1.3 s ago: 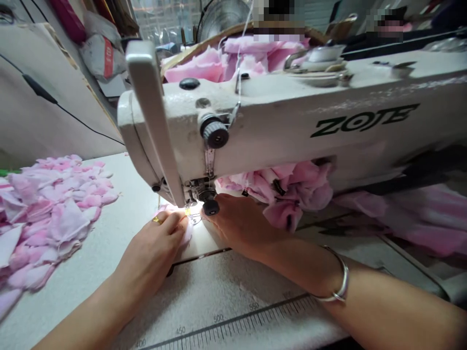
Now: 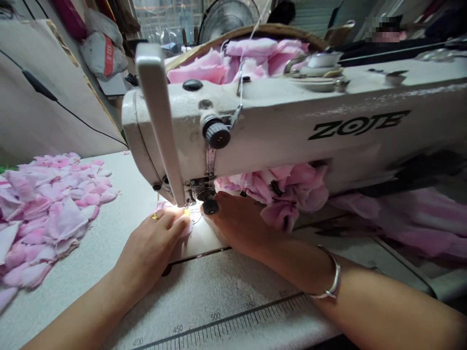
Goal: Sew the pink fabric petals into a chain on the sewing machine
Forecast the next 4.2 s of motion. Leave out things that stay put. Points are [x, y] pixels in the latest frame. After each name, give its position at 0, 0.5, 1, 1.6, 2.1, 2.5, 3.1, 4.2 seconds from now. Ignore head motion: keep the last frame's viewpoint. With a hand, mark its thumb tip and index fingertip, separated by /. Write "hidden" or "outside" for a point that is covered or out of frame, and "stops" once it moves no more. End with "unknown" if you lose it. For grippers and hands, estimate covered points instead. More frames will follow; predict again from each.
right hand: [215, 209]/[209, 215] [217, 227]/[205, 229] [213, 220]/[213, 224] [215, 214]/[213, 221] [214, 209]/[211, 215] [219, 226]/[207, 229] [221, 233]/[210, 233] [220, 220]/[209, 223]

